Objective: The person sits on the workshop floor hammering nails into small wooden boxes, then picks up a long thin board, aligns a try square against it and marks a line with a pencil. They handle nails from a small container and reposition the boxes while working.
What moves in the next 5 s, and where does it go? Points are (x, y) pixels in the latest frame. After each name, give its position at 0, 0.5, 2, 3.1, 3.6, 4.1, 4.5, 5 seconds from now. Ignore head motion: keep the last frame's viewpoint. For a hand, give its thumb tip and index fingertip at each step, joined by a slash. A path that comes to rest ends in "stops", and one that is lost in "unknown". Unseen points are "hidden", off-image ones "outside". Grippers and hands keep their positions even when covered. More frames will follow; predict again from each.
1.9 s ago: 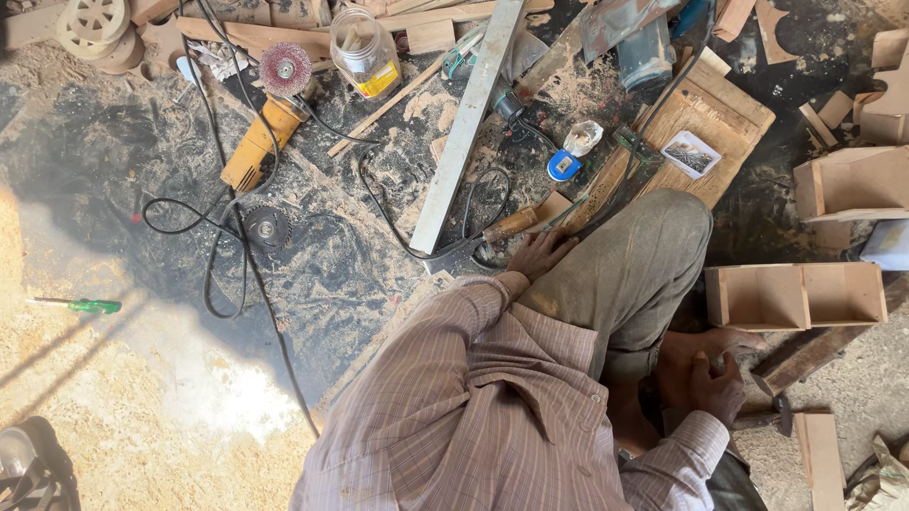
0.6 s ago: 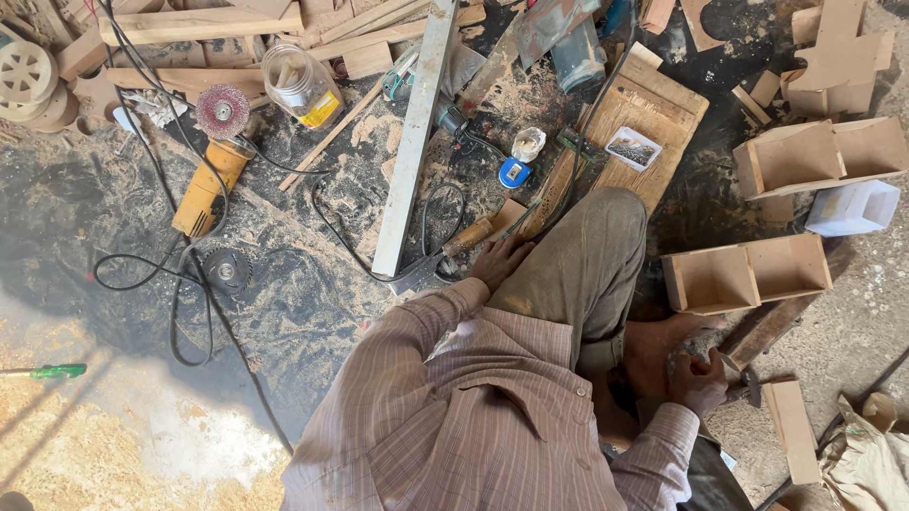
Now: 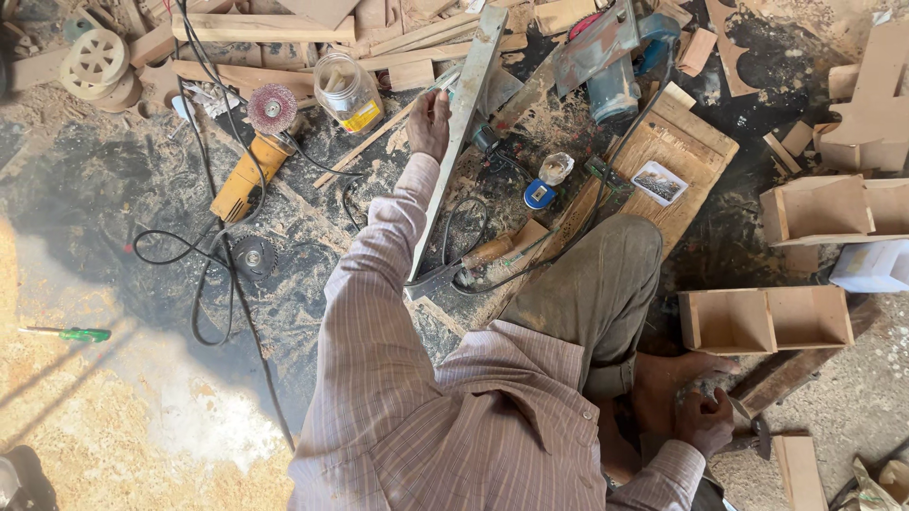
long thin MDF board: hidden hidden hidden hidden hidden hidden (471, 97) (468, 119)
left hand: (447, 88)/(443, 87) outside unknown
right hand: (702, 389)/(719, 385) (699, 389)/(716, 386) (688, 402)/(704, 398) (684, 401)/(704, 397) (682, 394)/(702, 392) stops

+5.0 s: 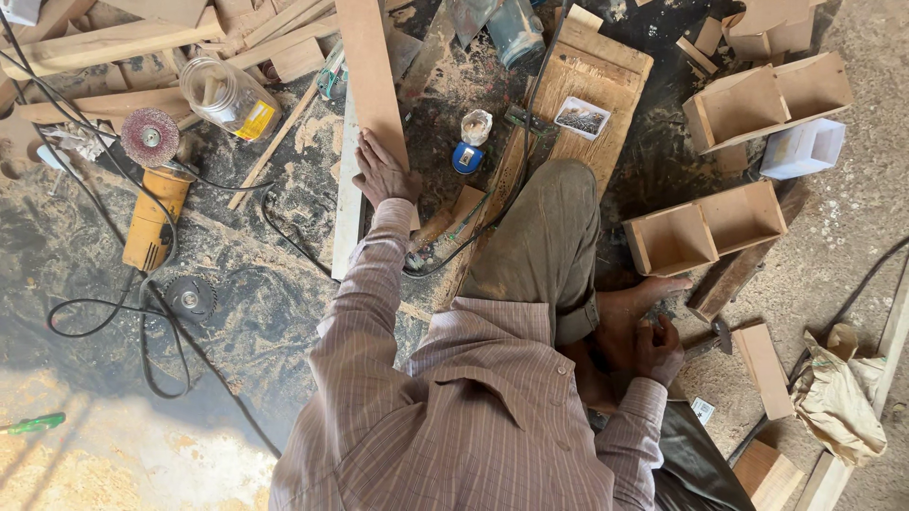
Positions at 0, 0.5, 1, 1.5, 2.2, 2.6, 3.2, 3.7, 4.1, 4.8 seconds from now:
long thin MDF board: (375, 92) (420, 105) (507, 97) (508, 160) (557, 74) (577, 103) (593, 96) (592, 99) (592, 98) (588, 111)
small two-compartment wooden box: (706, 229) (706, 229) (706, 229) (706, 229) (706, 229) (714, 239) (718, 238) (721, 237) (731, 235) (739, 234)
left hand: (412, 174)/(361, 129) (452, 128)/(426, 130) (539, 184)/(523, 178) (528, 255)/(564, 189) (557, 172)/(610, 145) (576, 192)/(628, 162) (585, 196)/(649, 168) (584, 194)/(640, 166) stops
right hand: (645, 313)/(662, 307) (616, 308)/(628, 289) (614, 263)/(618, 240) (622, 303)/(628, 284) (619, 255)/(697, 258) (633, 271)/(697, 259) (626, 257)/(701, 256) (621, 262)/(703, 254) (624, 264)/(709, 250) (632, 264)/(715, 246)

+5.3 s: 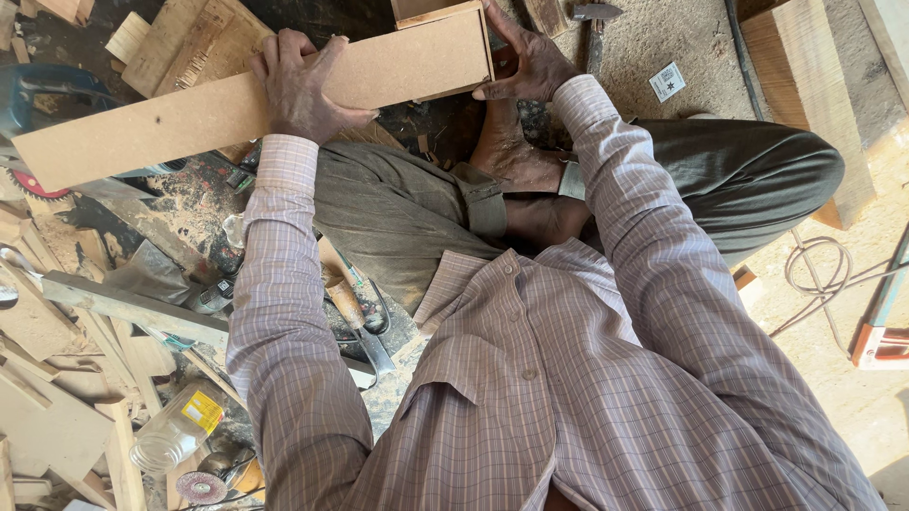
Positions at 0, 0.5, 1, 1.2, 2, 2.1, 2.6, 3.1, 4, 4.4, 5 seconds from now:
long thin MDF board: (256, 104) (261, 112) (274, 114) (273, 112) (268, 109) (281, 106) (279, 114) (281, 121) (298, 115) stops
left hand: (369, 116)/(342, 40) (372, 119)/(344, 43) (379, 121)/(346, 44) (381, 121)/(347, 42) (386, 116)/(358, 27) (390, 113)/(366, 24) (384, 113)/(377, 18) (389, 125)/(381, 29) (399, 122)/(381, 24) (413, 107)/(431, 42) (408, 112)/(431, 38)
right hand: (456, 105)/outside (459, 103)/outside (462, 103)/outside (460, 102)/outside (465, 95)/outside (470, 87)/outside (468, 89)/outside (469, 87)/outside (466, 92)/outside (461, 89)/outside (471, 98)/outside

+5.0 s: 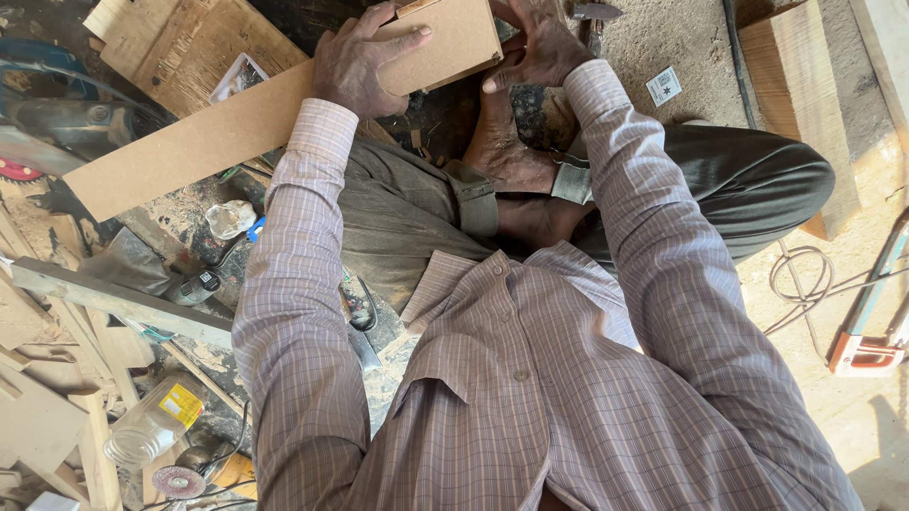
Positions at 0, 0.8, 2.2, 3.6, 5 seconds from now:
long thin MDF board: (290, 108) (283, 106) (273, 118) (279, 116) (283, 115)
left hand: (401, 105)/(427, 30) (396, 104)/(420, 32) (418, 104)/(446, 29) (416, 106)/(442, 35) (413, 109)/(441, 39)
right hand: (466, 95)/outside (544, 90)/(573, 65) outside (427, 3)/(424, 5) (424, 5)/outside

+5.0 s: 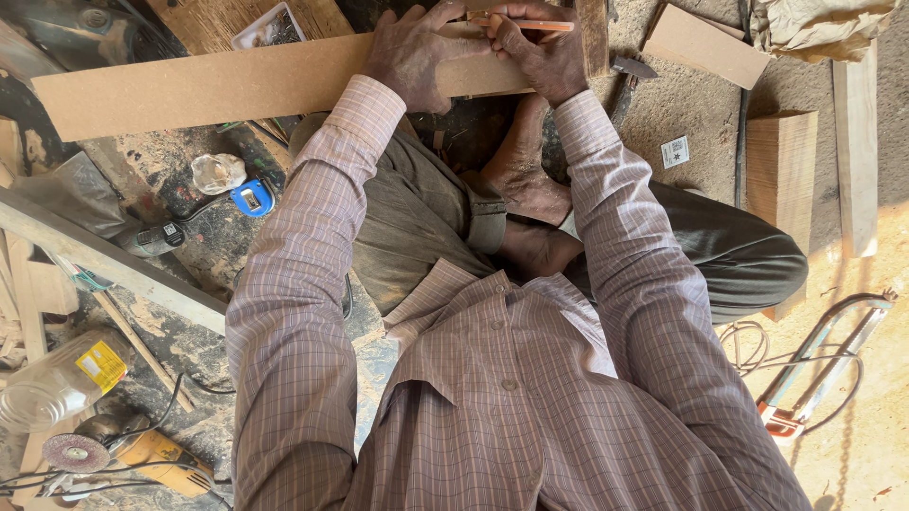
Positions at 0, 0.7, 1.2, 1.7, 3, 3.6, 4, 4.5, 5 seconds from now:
long thin MDF board: (301, 78) (306, 78) (307, 89) (397, 207) (440, 221) (390, 221) (387, 223) stops
green-flecked metal try square: hidden hidden hidden hidden hidden (455, 177) (463, 175) (470, 173) (486, 166)
orange pencil: (525, 24) (524, 24) (583, 59) (616, 143) hidden (589, 88) (594, 93) (596, 95) (597, 102)
left hand: (436, 109)/(484, 49) (435, 108)/(481, 51) (444, 115)/(497, 65) (517, 229)/(521, 159) (47, 200)/(31, 186) (398, 183)/(367, 165) (409, 174)/(390, 146) (460, 217)/(435, 151) (465, 217)/(471, 154)
right hand: (488, 13)/(482, 5) (488, 14)/(482, 6) (575, 33)/outside (605, 127)/(593, 118) (650, 117)/(642, 108) (561, 64)/(553, 52) (561, 67)/(552, 68) (564, 69)/(559, 79) (567, 79)/(562, 64)

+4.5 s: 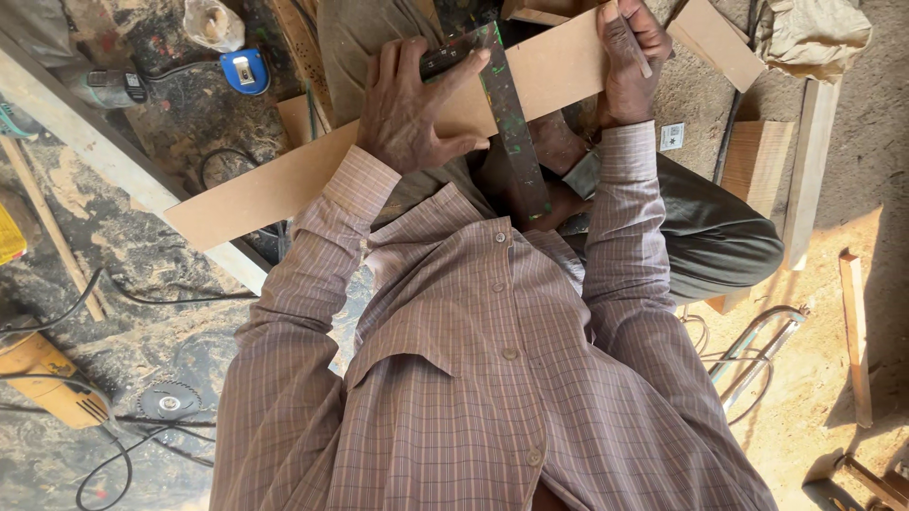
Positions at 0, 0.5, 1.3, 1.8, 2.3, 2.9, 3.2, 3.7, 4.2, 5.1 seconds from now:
long thin MDF board: (395, 136) (386, 143) (382, 149) (368, 155) (364, 159) (358, 164) stops
orange pencil: (633, 45) (632, 54) (633, 62) (623, 56) (641, 63) (555, 120) (546, 115) (542, 120) (584, 93) (592, 101)
left hand: (474, 143)/(472, 57) (474, 151)/(503, 75) (471, 160)/(504, 80) (469, 163)/(492, 78) (472, 163)/(493, 79) (472, 167)/(487, 86) stops
right hand: (610, 11)/(602, 22) (610, 23)/(608, 7) (613, 34)/(610, 14) (601, 26)/(595, 7) (631, 32)/outside (542, 113)/(549, 95) (529, 105)/(537, 85) (530, 113)/(532, 92) (566, 92)/(572, 65) (578, 95)/(584, 77)

